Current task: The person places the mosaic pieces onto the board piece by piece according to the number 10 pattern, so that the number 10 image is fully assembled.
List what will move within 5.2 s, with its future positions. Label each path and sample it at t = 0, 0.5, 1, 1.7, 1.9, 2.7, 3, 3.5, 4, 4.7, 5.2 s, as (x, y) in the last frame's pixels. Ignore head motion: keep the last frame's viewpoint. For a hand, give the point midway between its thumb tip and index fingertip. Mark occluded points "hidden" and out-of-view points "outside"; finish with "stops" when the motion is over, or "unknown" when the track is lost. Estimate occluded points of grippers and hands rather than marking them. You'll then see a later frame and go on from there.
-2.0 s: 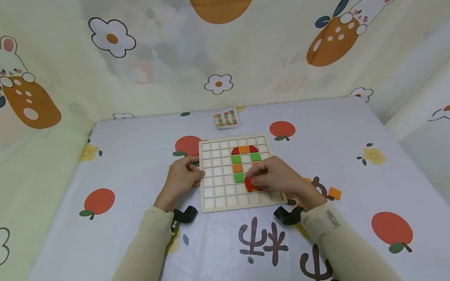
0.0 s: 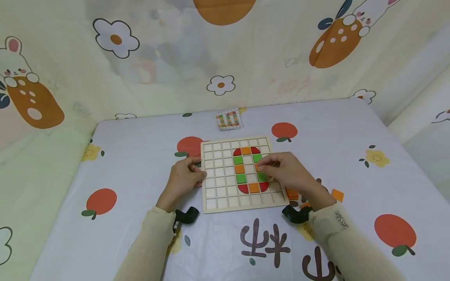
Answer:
orange square tile: (309, 183) (309, 183) (309, 185) (300, 179) (294, 177) (280, 175) (261, 167) (238, 158) (217, 154) (209, 154) (208, 155)
right hand: (265, 167) (305, 174) (311, 184) (305, 175) (300, 172) (286, 169) (270, 161) (246, 153) (225, 149) (217, 149) (217, 150)

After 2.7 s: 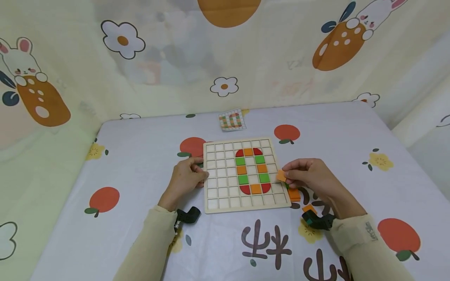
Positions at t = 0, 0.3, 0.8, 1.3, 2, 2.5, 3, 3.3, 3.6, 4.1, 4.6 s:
orange square tile: (282, 176) (263, 168) (240, 159) (219, 154) (211, 155) stops
right hand: (288, 171) (272, 162) (248, 154) (228, 150) (220, 150) (220, 151) (235, 147) (267, 152) (284, 160) (291, 178) (291, 178)

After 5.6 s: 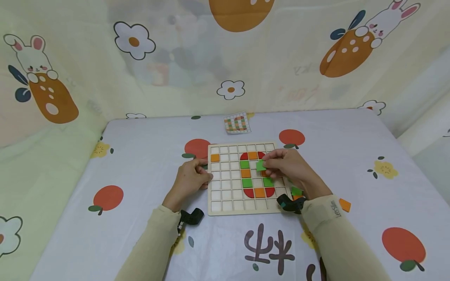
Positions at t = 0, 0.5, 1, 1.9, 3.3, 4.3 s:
green square tile: (261, 165) (243, 158) (231, 157) (226, 157) stops
right hand: (268, 161) (250, 153) (239, 152) (235, 152) (260, 150) (347, 196)

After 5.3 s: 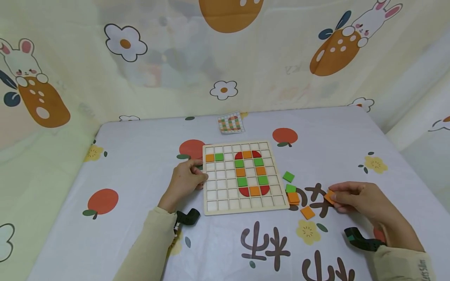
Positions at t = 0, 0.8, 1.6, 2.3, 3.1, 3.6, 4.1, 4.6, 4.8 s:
orange square tile: (330, 197) (308, 189) (271, 172) (246, 164) (228, 163) (221, 163) stops
right hand: (332, 192) (312, 182) (278, 167) (253, 160) (236, 159) (229, 158) stops

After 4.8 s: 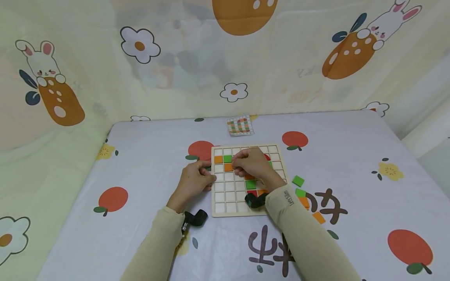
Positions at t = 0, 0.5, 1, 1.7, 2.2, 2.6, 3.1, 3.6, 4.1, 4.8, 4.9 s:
green square tile: (300, 193) (300, 193) (300, 193) (299, 194) (300, 198) (300, 195) (282, 181) (260, 174) (245, 173) (234, 170) (233, 170)
right hand: (238, 162) (257, 157) (301, 182) (304, 194) (304, 197) (304, 192) (288, 176) (268, 170) (253, 168) (242, 166) (241, 166)

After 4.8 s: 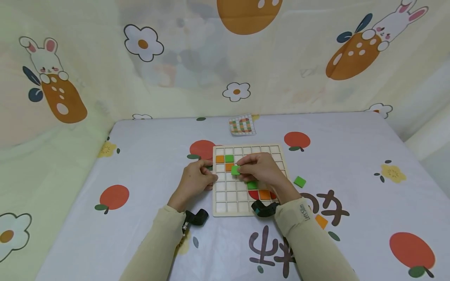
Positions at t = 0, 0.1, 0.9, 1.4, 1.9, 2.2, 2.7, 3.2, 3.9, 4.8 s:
orange square tile: (321, 222) (321, 222) (321, 222) (321, 222) (321, 222) (321, 222) (321, 222) (321, 222) (315, 217) (276, 194)
right hand: (243, 166) (243, 166) (239, 171) (239, 171) (255, 162) (283, 173) (322, 202) (326, 221) (322, 214) (284, 188)

